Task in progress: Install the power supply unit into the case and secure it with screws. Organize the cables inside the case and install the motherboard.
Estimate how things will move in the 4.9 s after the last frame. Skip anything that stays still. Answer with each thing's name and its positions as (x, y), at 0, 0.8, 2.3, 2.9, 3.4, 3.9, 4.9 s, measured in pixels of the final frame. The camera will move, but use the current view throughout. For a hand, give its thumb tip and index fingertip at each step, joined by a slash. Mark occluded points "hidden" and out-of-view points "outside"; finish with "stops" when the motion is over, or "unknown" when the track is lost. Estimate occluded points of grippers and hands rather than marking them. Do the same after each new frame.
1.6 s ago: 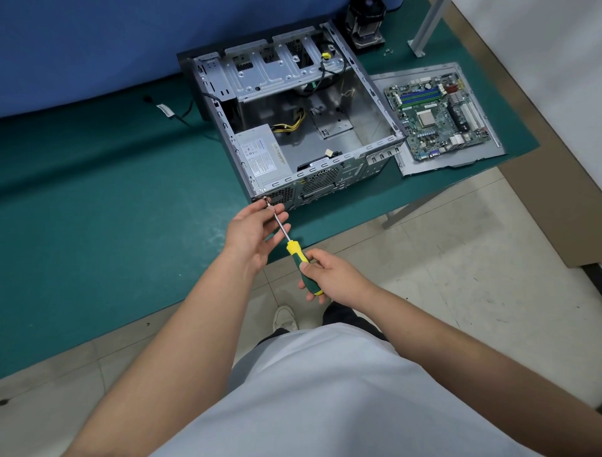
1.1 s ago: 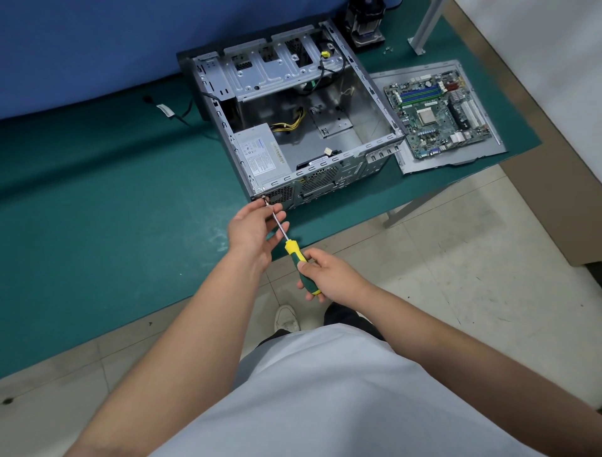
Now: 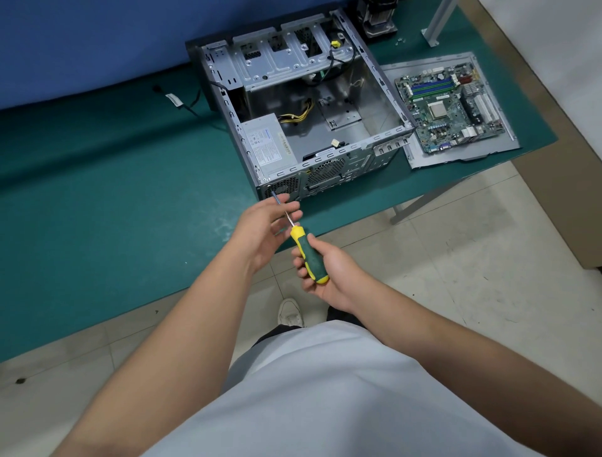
yellow and green screwdriver: (303, 242) (296, 245) (297, 235) (377, 136) (409, 85) (377, 99) hidden
yellow and black power cable bundle: (298, 115) (298, 115) (298, 115) (298, 115) (298, 115) (298, 115) (285, 127)
left hand: (290, 209)/(290, 201) (281, 208)/(275, 196) (284, 209)/(270, 194) (304, 124)/(311, 114) (312, 83)/(304, 46) (312, 77)/(302, 44) (282, 125)/(271, 127)
right hand: (304, 238)/(292, 254) (294, 240)/(289, 252) (294, 237)/(296, 250) (374, 135)/(373, 147) (406, 85)/(415, 97) (375, 106)/(385, 102) (312, 138)/(298, 123)

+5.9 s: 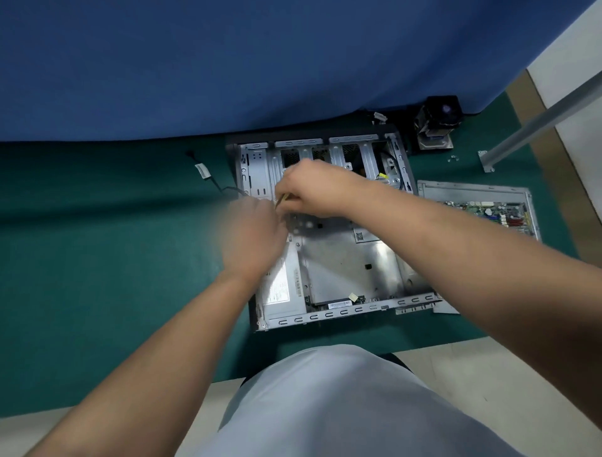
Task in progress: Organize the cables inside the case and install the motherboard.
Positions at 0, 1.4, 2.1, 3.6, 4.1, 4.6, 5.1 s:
open metal computer case: (329, 237) (329, 237) (328, 235) (334, 235) (331, 237) (317, 233) (303, 241)
yellow and black power cable bundle: (281, 200) (284, 179) (314, 177) stops
left hand: (278, 223)/(264, 218) (271, 208)/(273, 199) (303, 206)/(278, 170) (296, 207)/(283, 162) (281, 197)/(295, 162) (253, 207)/(265, 171) (258, 256)/(253, 213)
right hand: (276, 207)/(282, 201) (297, 174)/(304, 165) (423, 243)/(416, 246) (415, 233)/(421, 228) (433, 284)/(426, 243) (425, 255)/(409, 224) (414, 190)/(406, 190)

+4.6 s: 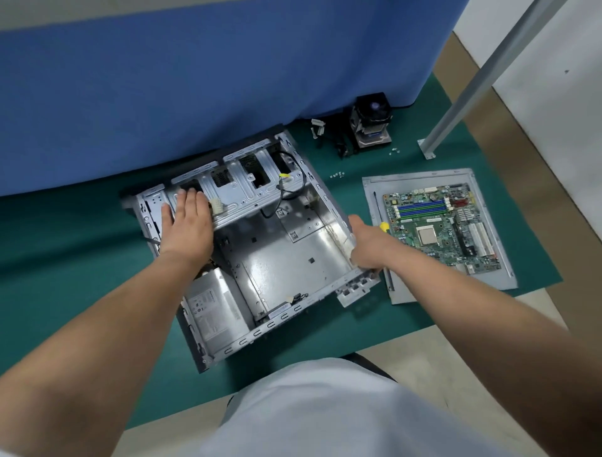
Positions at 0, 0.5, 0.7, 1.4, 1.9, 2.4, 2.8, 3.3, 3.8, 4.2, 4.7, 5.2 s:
open metal computer case: (256, 245) (242, 255) (246, 257) (252, 253) (249, 260) (254, 264) (253, 263) (252, 266) stops
yellow and black power cable bundle: (214, 205) (214, 205) (214, 205) (240, 302) (252, 313) (263, 315) (265, 316) (237, 322) (238, 321) (232, 320) (235, 317) (237, 317)
left hand: (187, 230)/(196, 193) (196, 278)/(185, 236) (217, 280)/(187, 240) (235, 302)/(221, 291) (246, 313)/(225, 308) (255, 317)/(248, 316) (250, 317)/(244, 316) (233, 322)/(225, 311) (232, 319)/(220, 318) (223, 318)/(215, 314) (222, 308)/(244, 300) (226, 309)/(247, 296)
right hand: (363, 250)/(347, 222) (345, 188)/(338, 190) (347, 187)/(340, 187) (310, 285)/(324, 288) (322, 271)/(329, 273) (325, 263)/(330, 264) (325, 263)/(331, 265) (297, 259)/(294, 263) (249, 322)/(260, 318) (246, 321)/(258, 318) (246, 320)/(262, 319) (293, 266)/(302, 260)

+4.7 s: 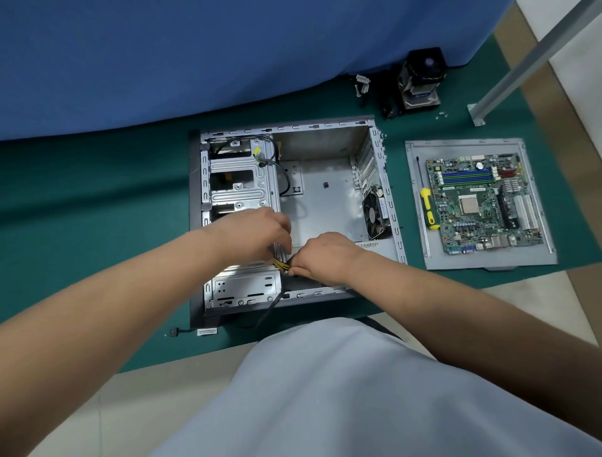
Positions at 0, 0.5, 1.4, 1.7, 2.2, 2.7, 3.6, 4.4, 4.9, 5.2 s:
open metal computer case: (296, 219) (297, 221) (285, 238) (283, 243) (275, 228) stops
yellow and black power cable bundle: (280, 265) (283, 265) (275, 283) (231, 261) stops
short black cable with port connector and white tag: (381, 96) (381, 96) (381, 96) (381, 96) (381, 96) (381, 98) (383, 110) (325, 181) (351, 205) (345, 212)
left hand: (269, 255)/(289, 249) (273, 257)/(290, 247) (266, 274)/(280, 260) (286, 244)/(295, 243) (315, 117)/(307, 140) (305, 122)/(297, 142) (324, 117)/(318, 105) (312, 175)/(298, 155) (347, 206)/(347, 202) (344, 213)/(341, 212)
right hand: (289, 269)/(302, 271) (339, 220)/(345, 217) (361, 223)/(364, 223) (357, 224)/(360, 222) (413, 155)/(410, 149) (387, 111)/(388, 101) (396, 130)/(391, 120) (351, 201)/(354, 187) (360, 203)/(361, 191) (384, 190)/(377, 184)

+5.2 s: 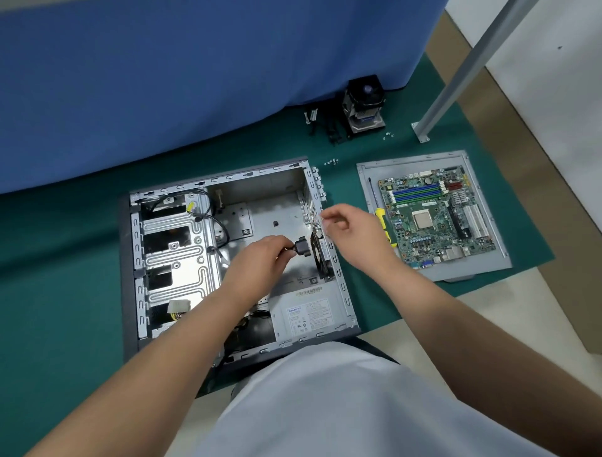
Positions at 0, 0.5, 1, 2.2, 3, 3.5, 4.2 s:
short black cable with port connector and white tag: (295, 247) (300, 270) (312, 273) (284, 277) (290, 274) (289, 274) (281, 283)
left hand: (292, 249)/(291, 247) (289, 271)/(292, 268) (298, 276)/(306, 275) (303, 270)/(315, 264) (310, 266)/(314, 267) (309, 273)/(320, 264) (314, 273)/(320, 267)
right hand: (327, 223)/(320, 218) (340, 255)/(333, 254) (335, 255)/(329, 257) (341, 260)/(331, 258) (348, 256)/(340, 252) (346, 256)/(338, 253) (343, 175)/(339, 175)

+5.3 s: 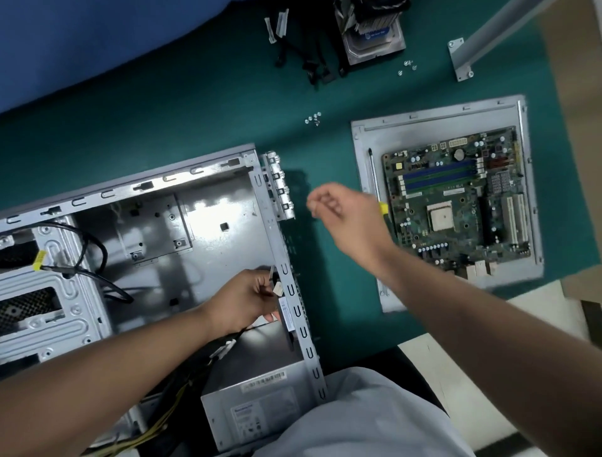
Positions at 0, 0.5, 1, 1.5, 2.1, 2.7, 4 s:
short black cable with port connector and white tag: (232, 341) (240, 335) (248, 342) (245, 343) (241, 338) (237, 340) (231, 340)
small silver screw: hidden (304, 275) (299, 286) hidden hidden hidden hidden
left hand: (277, 306)/(285, 298) (282, 320)/(293, 300) (304, 326)/(305, 304) (297, 317)/(304, 302) (282, 306)/(294, 295) (283, 312)/(290, 307) (278, 305)/(286, 300)
right hand: (314, 210)/(309, 206) (309, 278)/(302, 271) (298, 286)/(298, 283) (298, 286)/(298, 283) (299, 289)/(299, 284) stops

